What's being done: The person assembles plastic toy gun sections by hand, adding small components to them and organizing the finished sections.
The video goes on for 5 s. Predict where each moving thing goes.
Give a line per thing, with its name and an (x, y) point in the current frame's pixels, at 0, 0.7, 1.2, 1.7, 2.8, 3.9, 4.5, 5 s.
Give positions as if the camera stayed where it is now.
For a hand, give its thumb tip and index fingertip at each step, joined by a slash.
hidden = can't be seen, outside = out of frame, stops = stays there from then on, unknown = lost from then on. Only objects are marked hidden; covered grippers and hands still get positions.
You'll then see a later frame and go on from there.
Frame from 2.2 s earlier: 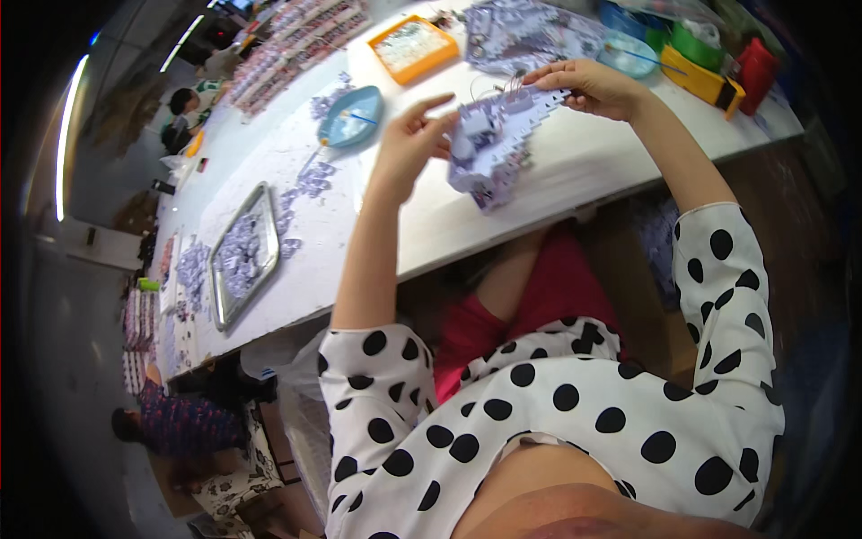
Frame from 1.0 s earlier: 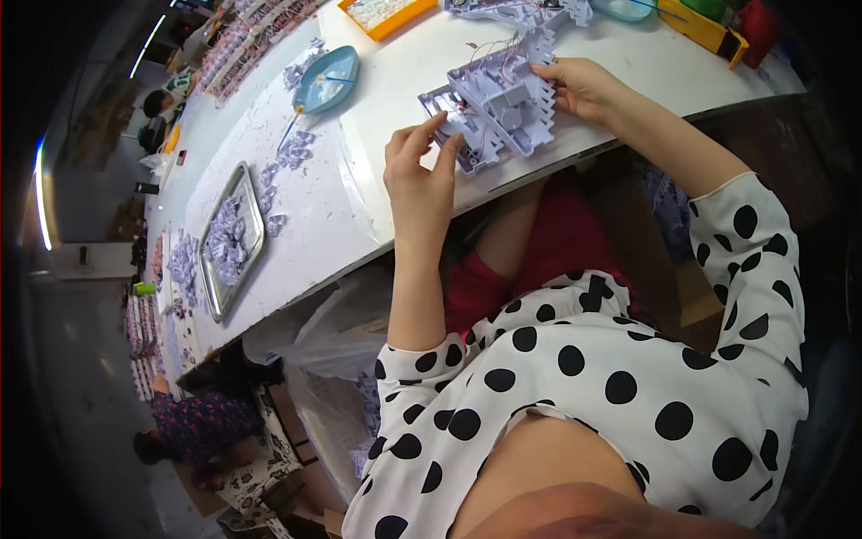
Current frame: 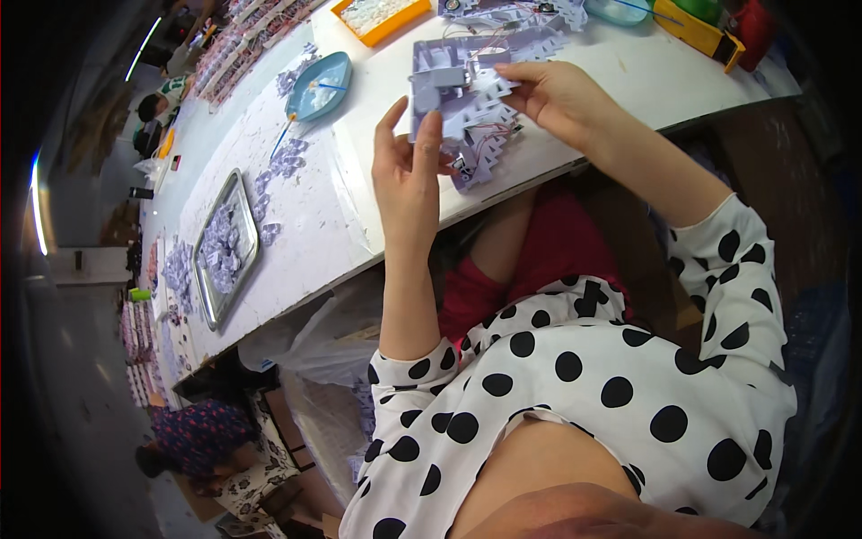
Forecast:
lavender toy gun section with gearbox: (458, 81) (479, 102) (486, 82) (485, 94) (473, 108) (618, 117) (724, 218) (685, 206)
lavender toy gun section with wires: (478, 143) (478, 143) (478, 143) (478, 143) (478, 143) (570, 130) (703, 219) (661, 211)
left hand: (424, 118)/(409, 103) (424, 80)/(433, 70) (423, 99)/(411, 75) (516, 195)/(523, 178) (445, 55)/(437, 46) (571, 44)/(550, 20) (658, 91)/(652, 66) (654, 101)/(656, 73)
right hand: (494, 66)/(488, 64) (521, 114)/(523, 95) (510, 131)/(497, 108) (511, 125)/(501, 116) (510, 107)/(508, 120) (629, 112)/(614, 109) (724, 222)/(721, 221) (667, 211)/(665, 228)

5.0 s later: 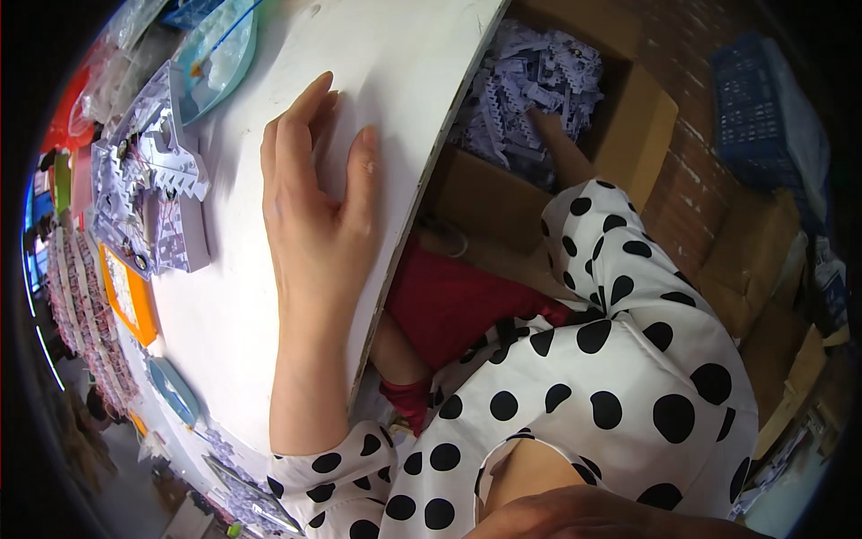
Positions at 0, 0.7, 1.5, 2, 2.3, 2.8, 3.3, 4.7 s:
lavender toy gun section with speaker: (127, 198) (127, 198) (127, 198) (127, 198) (142, 152) (135, 248) (270, 295) (252, 376)
small silver motor with blue cap: hidden hidden hidden hidden hidden hidden (291, 300) (271, 324)
left hand: (362, 133)/(328, 85) (381, 92)/(338, 44) (277, 441)/(256, 438) (273, 447)/(258, 440) (274, 448)/(262, 442) (279, 446)/(271, 438) (266, 441)/(257, 432) (241, 389)/(249, 374)
right hand: (525, 106)/(537, 118) (545, 125)/(543, 115) (272, 416)/(256, 434) (144, 149)/(124, 142) (140, 95)/(138, 83) (123, 182)/(123, 167) (225, 272)/(221, 275) (327, 388)/(307, 387)

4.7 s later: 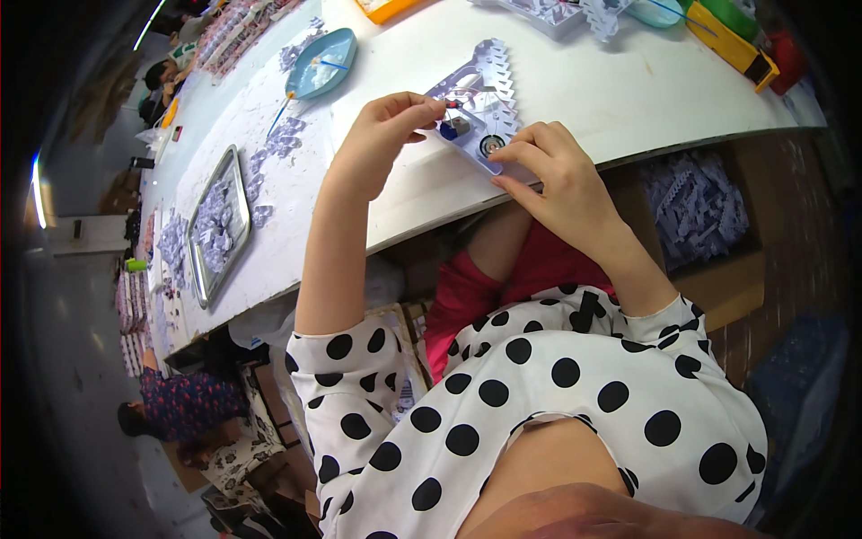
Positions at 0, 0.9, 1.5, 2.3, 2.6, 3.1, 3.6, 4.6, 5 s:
small silver motor with blue cap: (453, 127) (412, 151) (421, 169) (417, 175) (420, 171) (423, 176) (421, 183) (429, 169) (425, 166)
small lavender gearbox base: hidden hidden hidden hidden hidden hidden hidden (292, 153) (368, 173)
left hand: (438, 105)/(444, 111) (408, 160)/(406, 145) (409, 179)/(404, 161) (415, 190)/(405, 160) (410, 189)/(402, 164) (409, 188)/(408, 170) (408, 190)/(407, 175) (307, 148)/(288, 154) (386, 177)/(352, 177)
right hand: (502, 180)/(500, 159) (457, 169)/(439, 142) (426, 182)/(415, 161) (429, 183)/(416, 164) (427, 183)/(415, 159) (429, 185)/(412, 161) (429, 190)/(413, 172) (430, 176)/(415, 165) (428, 173)/(414, 161)

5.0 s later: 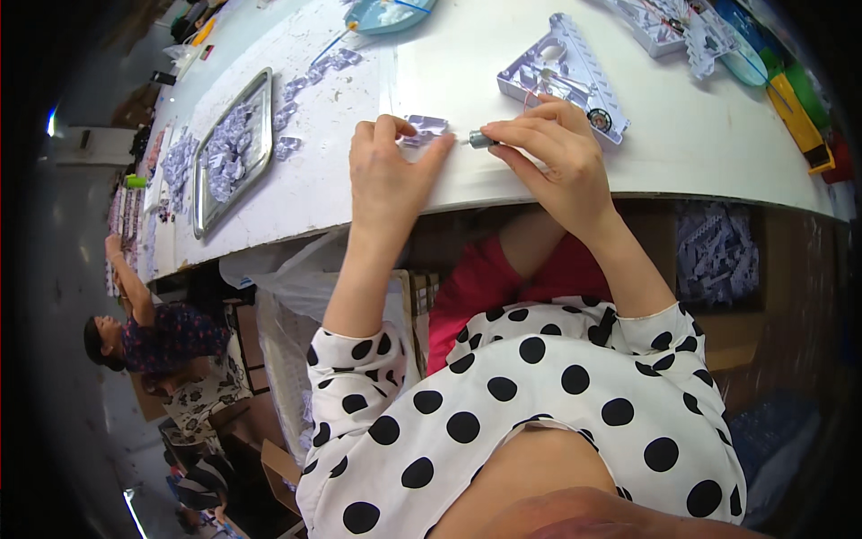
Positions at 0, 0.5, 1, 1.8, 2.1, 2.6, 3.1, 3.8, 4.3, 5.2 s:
small lavender gearbox base: (423, 131) (453, 143) (473, 160) (474, 170) (467, 173) (471, 175) (475, 160) (469, 159) (465, 161) (460, 161)
small lavender gearbox cover: hidden hidden hidden hidden (346, 1) outside (402, 143) (401, 133) (450, 140) (439, 139)
left hand: (441, 140)/(404, 130) (459, 164)/(429, 109) (475, 181)/(454, 129) (317, 15)/(319, 6) (348, 3)/outside outside (390, 129)/(400, 122) (412, 151)/(399, 129) (446, 177)/(434, 151) (433, 179)/(426, 151)
right hand: (498, 149)/(490, 131) (501, 146)/(496, 125) (503, 151)/(497, 138) (489, 167)/(498, 154) (472, 188)/(488, 170) (466, 190)/(493, 171) (486, 153)/(499, 142) (503, 146)/(494, 132) (515, 142)/(506, 123) (514, 138)/(514, 126)

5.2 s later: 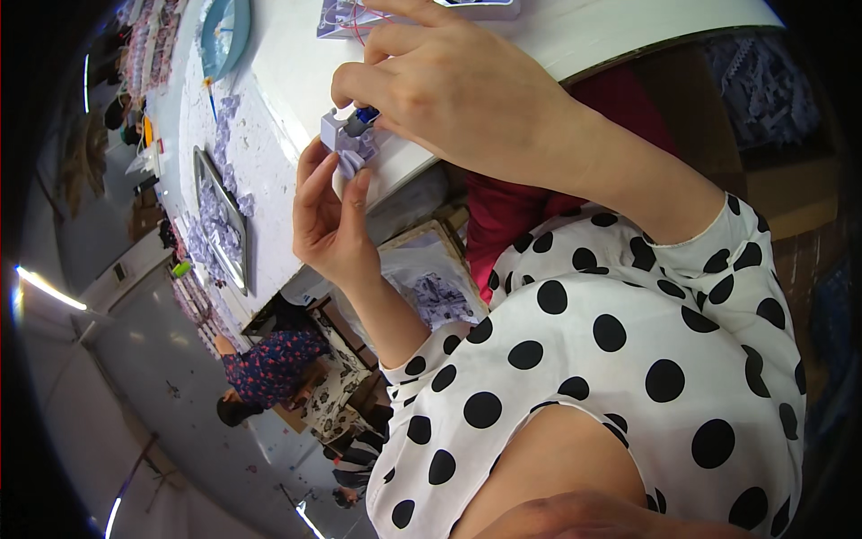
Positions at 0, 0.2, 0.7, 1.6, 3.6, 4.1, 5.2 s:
lavender toy gun section with speaker: (404, 9) (404, 9) (404, 9) (404, 9) outside outside hidden
small lavender gearbox base: (356, 152) (359, 151) (370, 146) (367, 132) (365, 1) outside hidden
small lavender gearbox cover: (335, 132) (342, 131) (356, 126) (357, 120) outside outside hidden
left hand: (359, 173)/(329, 155) (362, 173)/(337, 153) (373, 172)/(355, 147) (369, 150)/(350, 122) (374, 18)/outside (329, 67)/(287, 47) (354, 66)/(297, 38)
right hand: (380, 98)/(371, 82) (384, 99)/(373, 87) (399, 104)/(409, 102) (393, 109)/(376, 100) (504, 11)/outside outside unknown

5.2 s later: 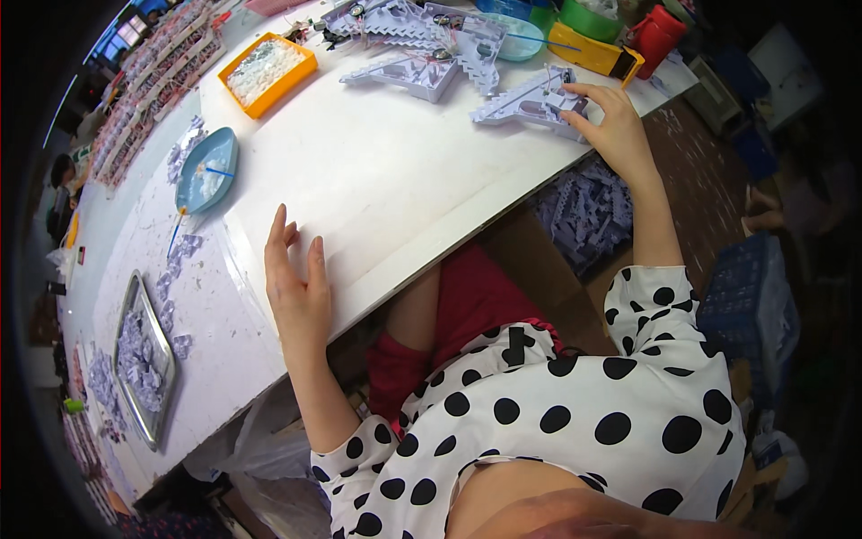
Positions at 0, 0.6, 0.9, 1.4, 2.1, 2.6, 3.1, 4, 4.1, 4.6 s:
lavender toy gun section with speaker: (478, 49) (478, 49) (468, 37) (311, 190) (320, 246) (322, 243) (281, 260) (318, 254) (323, 254) (335, 236)
left hand: (312, 241)/(280, 207) (312, 244)/(279, 209) (317, 238)/(285, 204) (262, 255)/(235, 235) (296, 278)/(287, 259) (286, 276)/(282, 264) (251, 306)/(246, 294) (273, 300)/(267, 284) (278, 297)/(272, 280) (292, 285)/(282, 267)
right hand: (564, 117)/(567, 87) (484, 57)/(498, 36) (486, 55)/(491, 35) (414, 113)/(415, 95) (364, 258)/(338, 233) (376, 281)/(361, 269) (372, 199)/(379, 183) (391, 242)/(399, 229) (385, 259)/(393, 247) (418, 205)/(425, 190)

